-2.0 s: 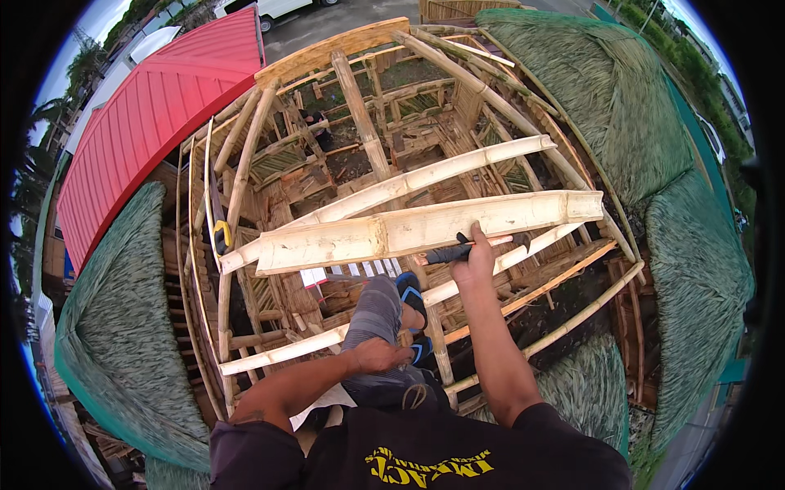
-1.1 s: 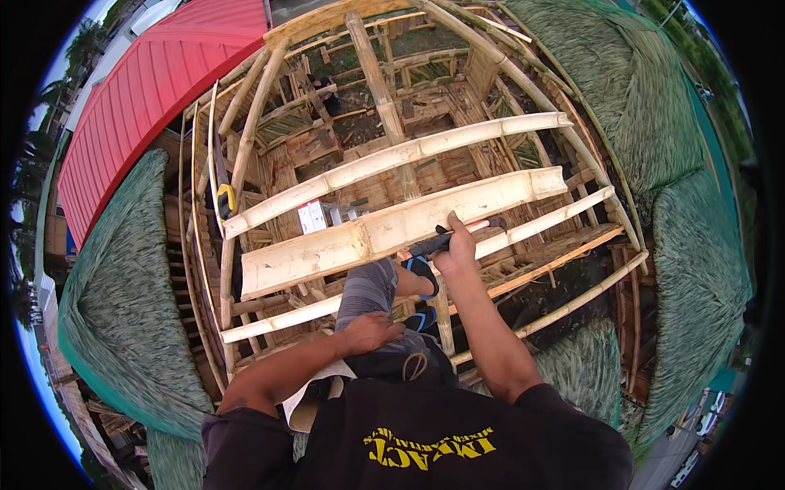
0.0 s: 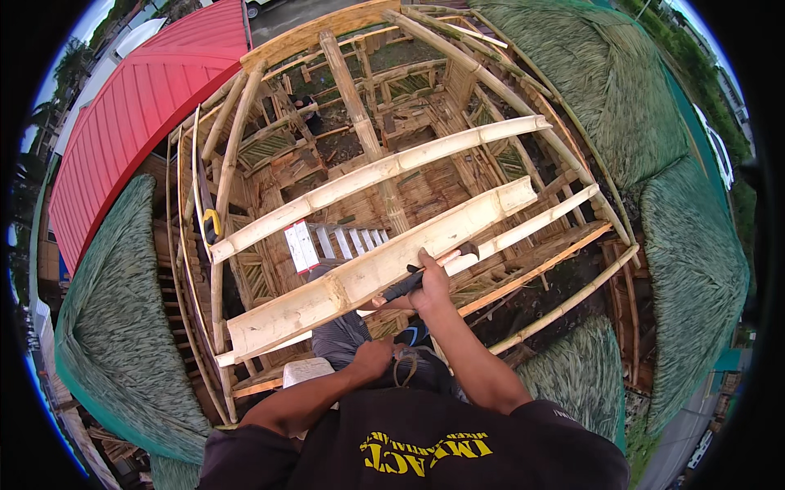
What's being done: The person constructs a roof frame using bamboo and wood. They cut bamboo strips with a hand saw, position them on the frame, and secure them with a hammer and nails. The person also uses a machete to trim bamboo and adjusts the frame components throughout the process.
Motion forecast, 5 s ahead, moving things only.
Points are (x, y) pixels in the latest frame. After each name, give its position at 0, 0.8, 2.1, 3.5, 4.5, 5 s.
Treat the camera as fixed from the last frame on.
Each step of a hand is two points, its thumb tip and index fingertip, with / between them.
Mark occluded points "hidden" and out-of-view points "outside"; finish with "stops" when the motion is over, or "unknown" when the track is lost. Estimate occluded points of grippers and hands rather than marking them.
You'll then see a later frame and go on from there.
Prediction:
wide split bamboo slat: (386, 266) (411, 87) (360, 86) (331, 43) (344, 44) (344, 41)
claw hammer with black grip: (432, 269) (473, 104) outside (363, 49) stops
left hand: (395, 350)/(387, 346) (285, 96)/(278, 106) (286, 79)/(281, 84) (284, 57)/(282, 59) (284, 62)/(283, 58) (336, 50)/(337, 44)
right hand: (423, 246)/(418, 242) (478, 75)/(476, 75) outside (348, 43)/(356, 51) (347, 48)/(353, 57) (351, 47)/(358, 54)

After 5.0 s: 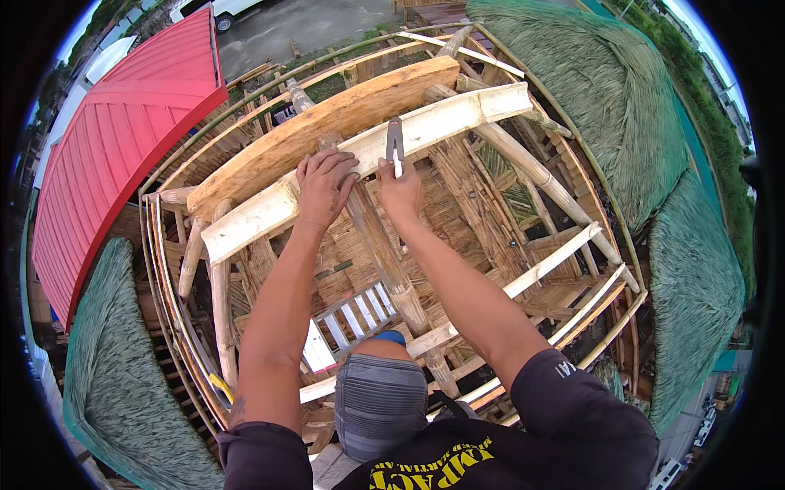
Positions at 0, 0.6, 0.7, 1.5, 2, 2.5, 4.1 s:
claw hammer with black grip: (397, 169) (360, 162) (362, 158) (380, 195) (396, 223) (409, 238) outside
left hand: (354, 176)/(354, 164) (350, 178)/(348, 168) (346, 174)/(343, 166) (336, 172)/(339, 156) (327, 178)/(336, 149) (329, 173)/(337, 145) outside
right hand: (378, 166)/(389, 172) (343, 159)/(355, 153) (348, 152)/(361, 151) (382, 213)/(395, 220) (386, 218)/(389, 213) (386, 224)/(393, 224) outside

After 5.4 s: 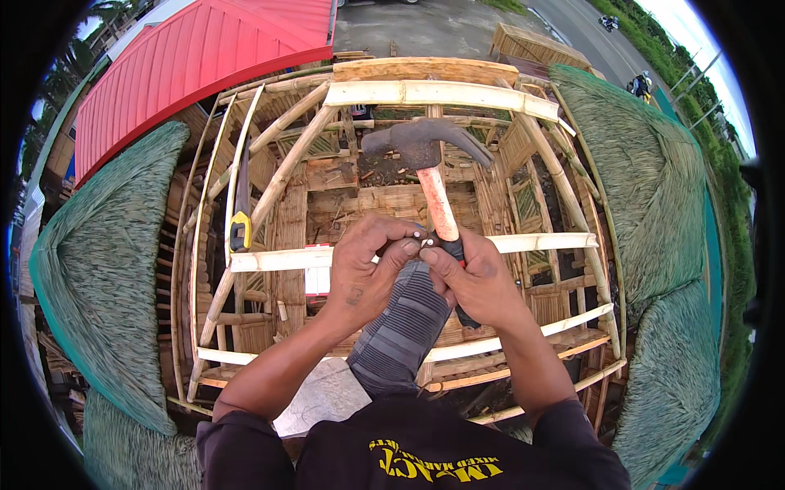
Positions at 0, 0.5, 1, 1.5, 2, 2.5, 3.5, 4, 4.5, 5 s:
claw hammer with black grip: (442, 214) (394, 144) (382, 113) (364, 110) (375, 120) (386, 126) (448, 136) (536, 166) (533, 119) (539, 118)
left hand: (399, 240)/(404, 229) (333, 94)/(329, 83) (335, 99)/(332, 94) (340, 100)/(338, 98) (331, 105)/(331, 92) (331, 107)/(330, 93) (419, 130)/(421, 121) (514, 95)/(517, 89) (510, 96)/(509, 92) (498, 105)/(500, 83)
right hand: (420, 247)/(425, 253) (387, 146)/(392, 161) (380, 118)/(385, 128) (364, 118)/(370, 118) (363, 112)/(371, 115) (363, 116)/(371, 114) (443, 145)/(448, 145) (530, 161)/(527, 171) (531, 115)/(528, 119) (536, 116)/(531, 126)

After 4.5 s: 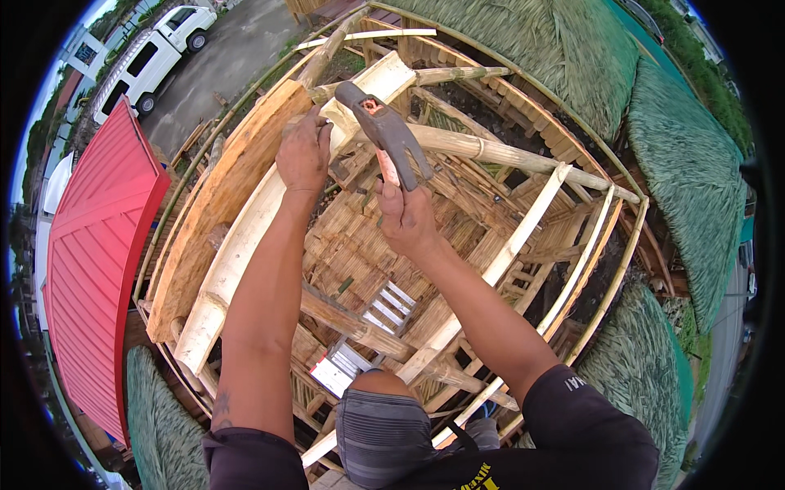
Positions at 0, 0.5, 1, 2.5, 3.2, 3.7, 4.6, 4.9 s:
claw hammer with black grip: (390, 174) (400, 163) (432, 174) (416, 277) outside hidden hidden hidden
left hand: (327, 128)/(319, 120) (323, 165)/(293, 133) (312, 182)/(288, 146) (296, 239)/(266, 192) outside outside (277, 455)/(270, 458) (295, 481)/(289, 473)
right hand: (380, 177)/(383, 179) (391, 177)/(397, 186) (383, 168)/(385, 165) (408, 283)/(414, 286) outside outside (330, 480)/(329, 471) (311, 475)/(311, 455)

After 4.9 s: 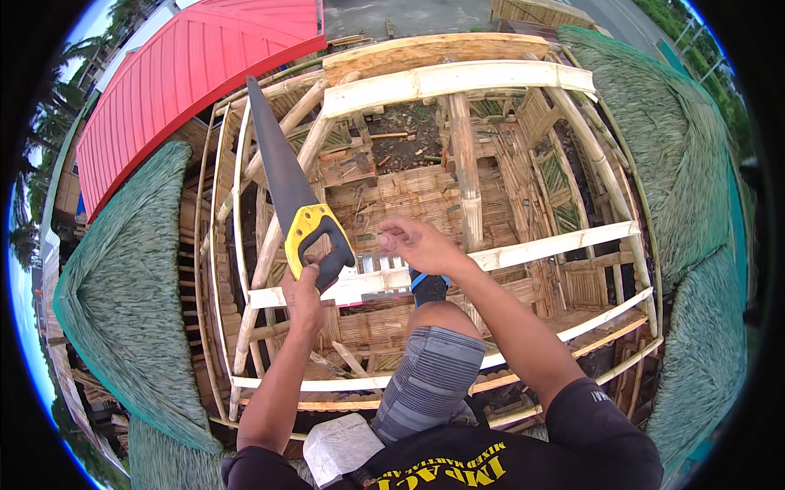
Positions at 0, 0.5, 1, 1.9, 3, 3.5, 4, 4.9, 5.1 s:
hand saw with yellow handle: (291, 190) (635, 130) (601, 98) (611, 116) (611, 111) (605, 105) (608, 92) (611, 105) (571, 66)
left hand: (314, 265)/(313, 255) (556, 171)/(555, 166) (545, 63)/(531, 61) (513, 89)/(515, 59) stops
right hand: (378, 239)/(382, 233) (587, 188)/(598, 175) (577, 159)/(581, 159) (580, 190)/(581, 181) (581, 187)/(583, 174) (579, 170)/(583, 162) (582, 163)/(582, 153) (583, 192)/(585, 178) (563, 122)/(565, 116)

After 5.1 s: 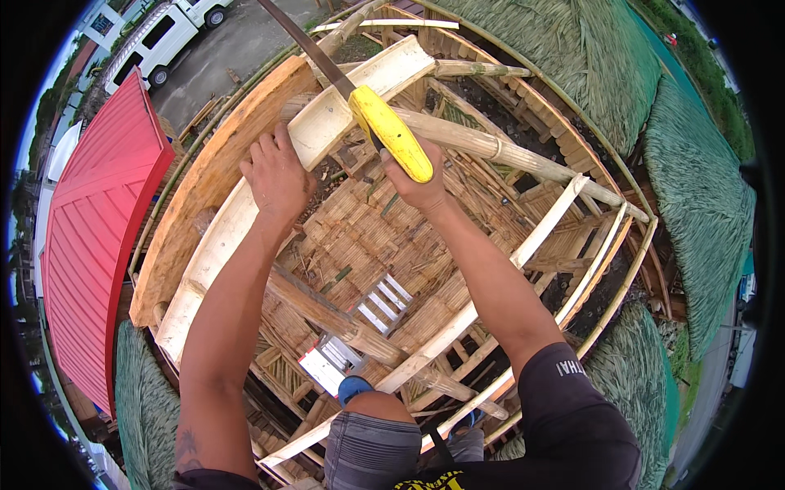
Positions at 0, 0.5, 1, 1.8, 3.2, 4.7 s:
hand saw with yellow handle: (346, 88) (339, 80) (338, 80) (407, 170) (412, 178) (508, 209)
right hand: (402, 174)/(401, 156) (401, 175)/(402, 165) (401, 179)/(402, 170) (444, 238)/(442, 219) (447, 244)/(444, 227) (511, 310)/(512, 308)

